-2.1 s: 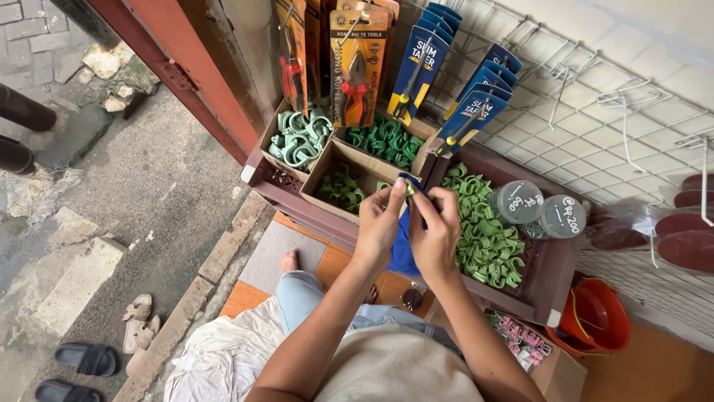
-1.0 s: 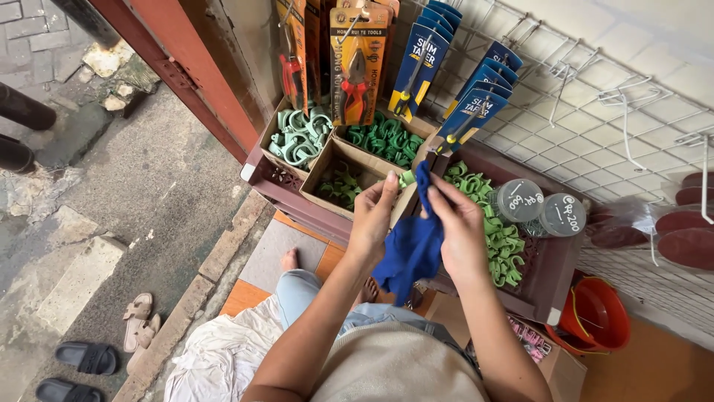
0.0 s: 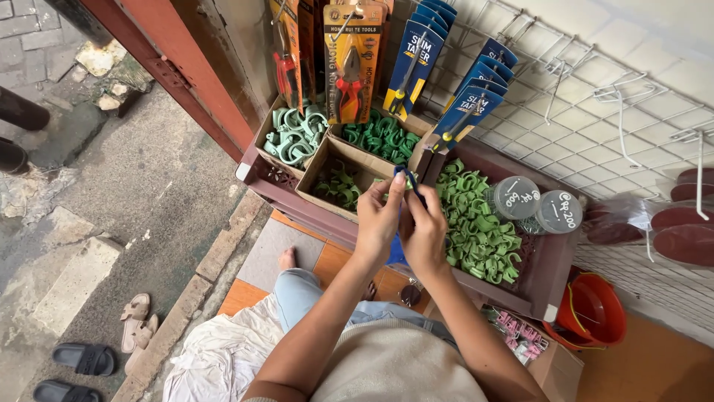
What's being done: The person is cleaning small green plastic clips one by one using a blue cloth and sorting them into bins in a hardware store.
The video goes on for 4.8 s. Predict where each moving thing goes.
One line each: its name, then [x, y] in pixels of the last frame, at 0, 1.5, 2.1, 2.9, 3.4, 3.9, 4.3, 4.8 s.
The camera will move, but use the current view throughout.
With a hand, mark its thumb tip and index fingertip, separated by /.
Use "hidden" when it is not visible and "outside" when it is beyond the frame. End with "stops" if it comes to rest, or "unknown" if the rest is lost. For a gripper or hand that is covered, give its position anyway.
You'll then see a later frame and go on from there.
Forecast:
blue cloth: [397, 246] [419, 236] [406, 236] [410, 236] [411, 239] [407, 243] [410, 241] [417, 228]
light green plastic clip: [408, 182] [416, 190] [418, 175] [415, 191] [415, 195] [415, 194] [414, 194] [405, 180]
left hand: [402, 177]/[409, 183] [407, 177]/[417, 204] [407, 173]/[419, 197] [408, 176]/[420, 195] [408, 180]/[426, 194] [406, 183]/[424, 196] [412, 181]/[427, 193] [401, 177]/[419, 173]
right hand: [405, 197]/[396, 190] [415, 192]/[422, 185] [415, 194]/[405, 177] [422, 176]/[421, 165] [423, 184]/[420, 173] [417, 191]/[417, 180] [422, 178]/[422, 171] [434, 188]/[430, 176]

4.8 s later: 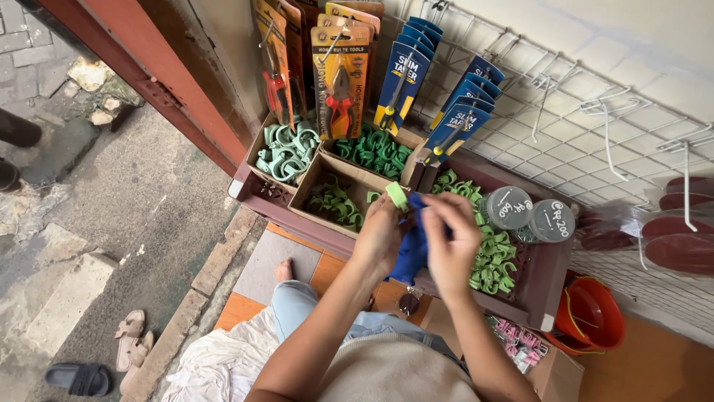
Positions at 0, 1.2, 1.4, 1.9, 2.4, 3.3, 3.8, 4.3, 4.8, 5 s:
light green plastic clip: [397, 197] [414, 204] [411, 206] [412, 204] [411, 205] [417, 206] [419, 208] [423, 211] [415, 202] [412, 206]
left hand: [393, 193]/[411, 189] [404, 210]/[412, 198] [405, 214]/[413, 207] [407, 212]/[416, 205] [401, 211]/[411, 204] [411, 197]/[422, 194] [407, 200]/[423, 195] [409, 205]/[424, 197] [405, 211]/[414, 210] [408, 211]/[416, 214]
right hand: [426, 205]/[421, 194] [425, 197]/[424, 195] [421, 199]/[419, 200] [421, 198]/[419, 199] [420, 207]/[417, 200] [419, 204]/[416, 187] [424, 201]/[421, 183] [429, 193]/[424, 177] [428, 204]/[423, 186] [413, 203]/[408, 193]

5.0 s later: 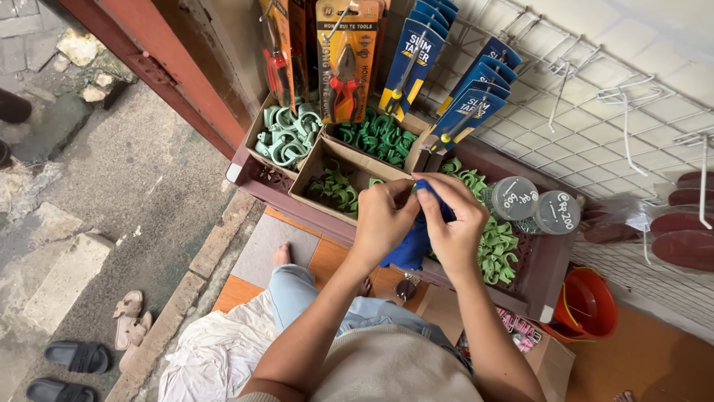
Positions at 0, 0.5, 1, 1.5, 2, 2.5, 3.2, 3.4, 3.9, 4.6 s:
blue cloth: [414, 240] [409, 246] [423, 237] [426, 230] [430, 227] [423, 234] [429, 228] [423, 233] [465, 240] [561, 272]
light green plastic clip: [417, 190] [418, 192] [423, 186] [427, 185] [428, 188] [427, 194] [432, 187] [429, 190] [371, 165] hidden
left hand: [412, 195]/[421, 198] [417, 206]/[427, 203] [410, 185]/[418, 167] [412, 185]/[423, 170] [419, 192]/[428, 175] [426, 189]/[434, 177] [423, 190]/[436, 173] [422, 191]/[433, 175] [357, 170]/[360, 171] [360, 155]/[352, 146]
right hand: [418, 186]/[413, 175] [426, 183]/[415, 180] [428, 194]/[429, 167] [431, 185]/[429, 168] [440, 177]/[433, 163] [432, 188]/[435, 162] [436, 188]/[432, 168] [421, 195]/[425, 165] [550, 205]/[551, 201] outside/[712, 234]

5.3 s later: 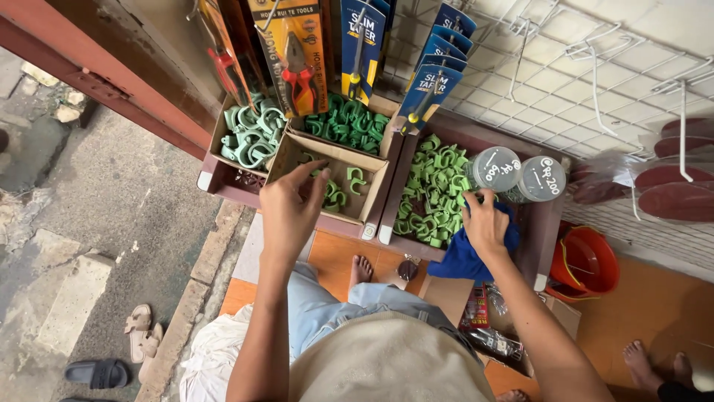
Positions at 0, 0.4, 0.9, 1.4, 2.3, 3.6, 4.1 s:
blue cloth: [466, 255] [468, 245] [459, 249] [451, 239] [399, 230] [386, 241] [383, 240]
light green plastic clip: hidden [468, 196] [443, 186] [413, 179] [395, 173] [390, 186] [388, 176]
left hand: [322, 172]/[325, 166] [352, 186]/[353, 180] [430, 187]/[442, 194] [404, 181]/[408, 177] [406, 186]/[403, 162] [388, 186]/[401, 171] [387, 184]/[394, 172]
right hand: [465, 207]/[467, 196] [464, 203]/[474, 194] [446, 193]/[445, 176] [447, 178]/[435, 145] [408, 190]/[399, 172] [395, 203]/[387, 183] [388, 201]/[377, 197]

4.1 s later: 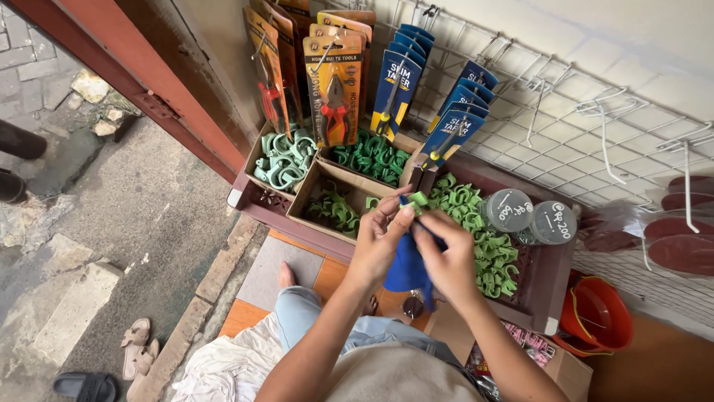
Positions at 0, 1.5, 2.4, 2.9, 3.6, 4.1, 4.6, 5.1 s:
light green plastic clip: [417, 202] [407, 205] [403, 209] [399, 210] [407, 199] [410, 197] [410, 202] [395, 186]
left hand: [416, 209]/[423, 199] [403, 211]/[412, 200] [397, 211]/[410, 204] [397, 204]/[410, 209] [399, 201]/[410, 204] [403, 199]/[413, 194] [400, 201]/[414, 209] [385, 187]/[399, 190]
right hand: [414, 226]/[404, 221] [412, 228]/[402, 210] [426, 216]/[420, 197] [405, 231]/[393, 224] [414, 219]/[397, 207] [422, 222]/[404, 201] [408, 226]/[393, 206] [402, 215]/[392, 193]

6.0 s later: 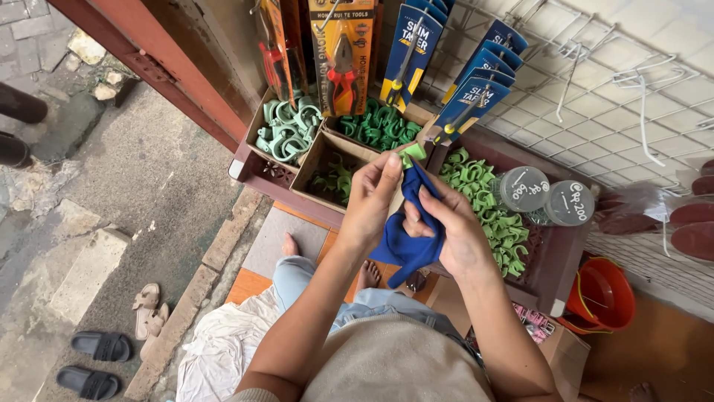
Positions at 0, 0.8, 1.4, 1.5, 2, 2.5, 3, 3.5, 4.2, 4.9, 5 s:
left hand: [403, 152]/[417, 154] [408, 161]/[418, 165] [410, 164]/[419, 163] [411, 159]/[420, 158] [409, 160]/[425, 171] [410, 161]/[425, 161] [409, 159]/[424, 158] [403, 160]/[418, 164] [408, 162]/[422, 167] [411, 168]/[418, 162] [411, 171]/[420, 162]
right hand: [420, 191]/[406, 159] [422, 183]/[402, 171] [424, 184]/[402, 174] [417, 187]/[397, 178] [416, 176]/[402, 149] [427, 187]/[411, 155] [427, 187]/[409, 155] [422, 178]/[410, 149] [411, 188]/[407, 161] [410, 186]/[398, 176] [425, 184]/[411, 163]

